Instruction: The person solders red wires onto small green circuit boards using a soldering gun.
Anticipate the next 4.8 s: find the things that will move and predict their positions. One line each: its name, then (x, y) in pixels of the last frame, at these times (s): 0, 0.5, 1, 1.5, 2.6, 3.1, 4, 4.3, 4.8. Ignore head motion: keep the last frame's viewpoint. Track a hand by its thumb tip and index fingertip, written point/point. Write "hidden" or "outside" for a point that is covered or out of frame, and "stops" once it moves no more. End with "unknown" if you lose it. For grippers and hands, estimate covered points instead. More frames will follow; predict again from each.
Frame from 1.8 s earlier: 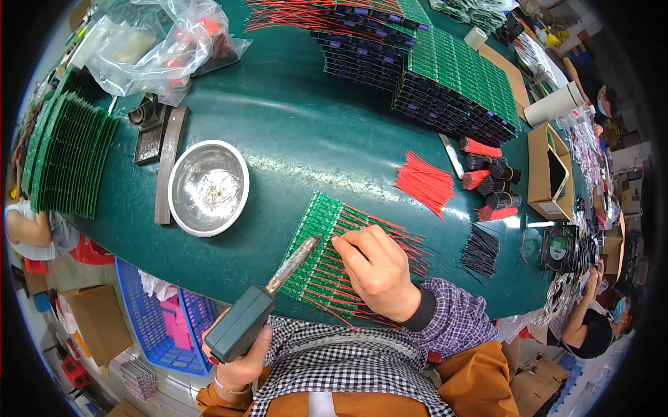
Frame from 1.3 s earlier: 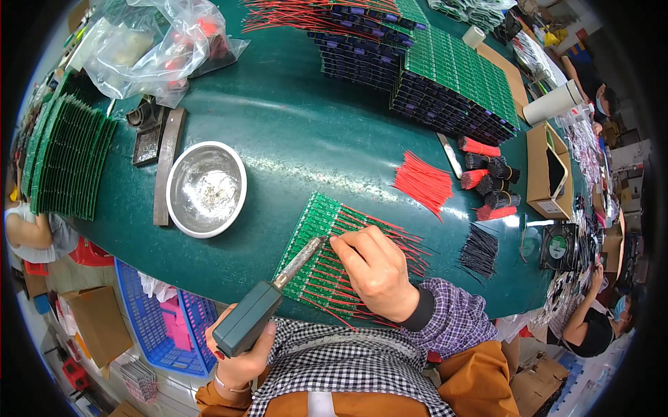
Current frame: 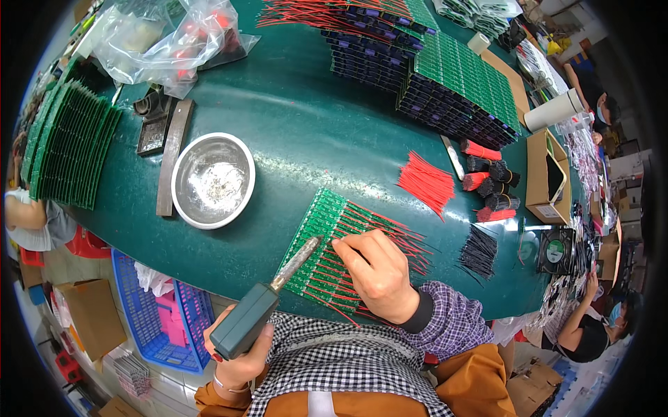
soldering gun: (247, 317) (251, 316) (244, 321) (242, 322) (240, 326) (239, 327) (248, 327) (238, 331) (236, 330)
left hand: (268, 329)/(257, 313) (271, 329)/(261, 314) (265, 332)/(257, 315) (264, 334)/(255, 318) (263, 338)/(253, 323) (261, 339)/(252, 324) (268, 339)/(257, 326) (261, 340)/(251, 326) (262, 343)/(247, 328)
right hand: (348, 259)/(339, 243) (348, 258)/(338, 242) (347, 257)/(338, 242) (346, 260)/(338, 248) (344, 260)/(336, 248) (346, 266)/(336, 252) (343, 266)/(333, 253) (341, 266)/(333, 253) (362, 264)/(355, 253)

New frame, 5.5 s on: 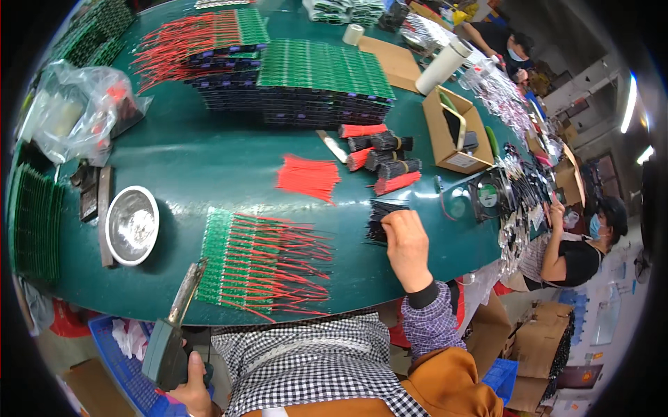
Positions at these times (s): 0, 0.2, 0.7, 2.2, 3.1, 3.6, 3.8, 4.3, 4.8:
soldering gun: (167, 349) (174, 351) (179, 355) (203, 357) (199, 365) (204, 363) (204, 362) (198, 368) (200, 369)
small bunch of black wires: hidden (389, 215) (337, 216) (240, 268) (241, 272) (239, 274) (239, 274) (240, 274) (239, 280)
left hand: (190, 352)/(168, 336) (199, 356)/(177, 340) (202, 361)/(179, 345) (221, 364)/(211, 353) (219, 369)/(206, 358) (222, 370)/(210, 358) (222, 370)/(210, 357) (219, 371)/(207, 361) (220, 374)/(208, 364)
right hand: (387, 226)/(387, 222) (398, 222)/(398, 217) (360, 227)/(359, 225) (259, 280)/(240, 269) (258, 284)/(240, 272) (256, 287)/(239, 276) (256, 286)/(239, 276) (257, 286)/(240, 276) (255, 291)/(238, 281)

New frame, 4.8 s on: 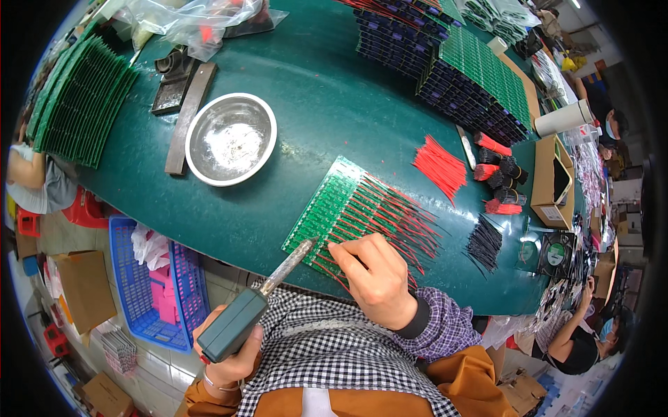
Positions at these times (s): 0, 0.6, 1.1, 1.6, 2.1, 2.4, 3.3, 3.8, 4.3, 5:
soldering gun: (236, 321) (240, 320) (232, 324) (230, 325) (237, 325) (239, 324) (222, 326) (224, 326) (235, 325) (226, 329)
right hand: (344, 262)/(334, 246) (345, 262)/(333, 247) (343, 260)/(333, 246) (341, 265)/(332, 250) (341, 265)/(331, 251) (341, 264)/(330, 251) (405, 258)/(405, 245) (329, 262)/(332, 258) (324, 259)/(328, 257) (322, 260)/(324, 257)

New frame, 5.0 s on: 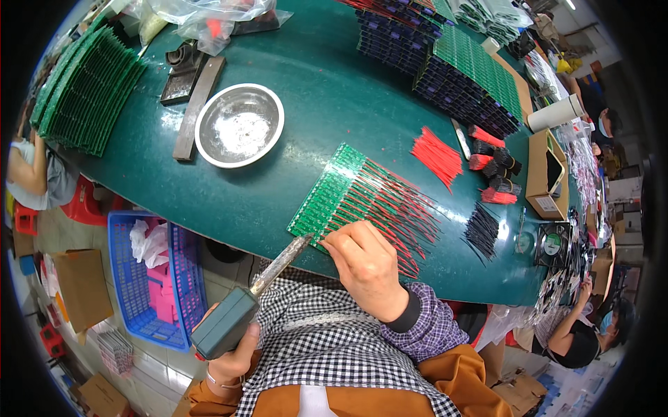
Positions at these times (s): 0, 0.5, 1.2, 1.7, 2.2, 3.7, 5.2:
soldering gun: (229, 319) (202, 277) (267, 193) (201, 281) (204, 282) (224, 301) (235, 315)
thin black wire: hidden hidden hidden hidden hidden (486, 232) (323, 243)
left hand: (251, 330)/(241, 316) (270, 275)/(262, 253) (353, 223)/(358, 195) (228, 288)/(211, 261) (223, 296)/(202, 274) (247, 315)/(231, 298) (257, 328)/(244, 313)
right hand: (328, 245)/(332, 241) (380, 236)/(387, 234) (445, 229)/(456, 230) (455, 241)/(463, 241) (461, 239)/(465, 240) (492, 237)/(493, 237) (325, 248)/(328, 246)

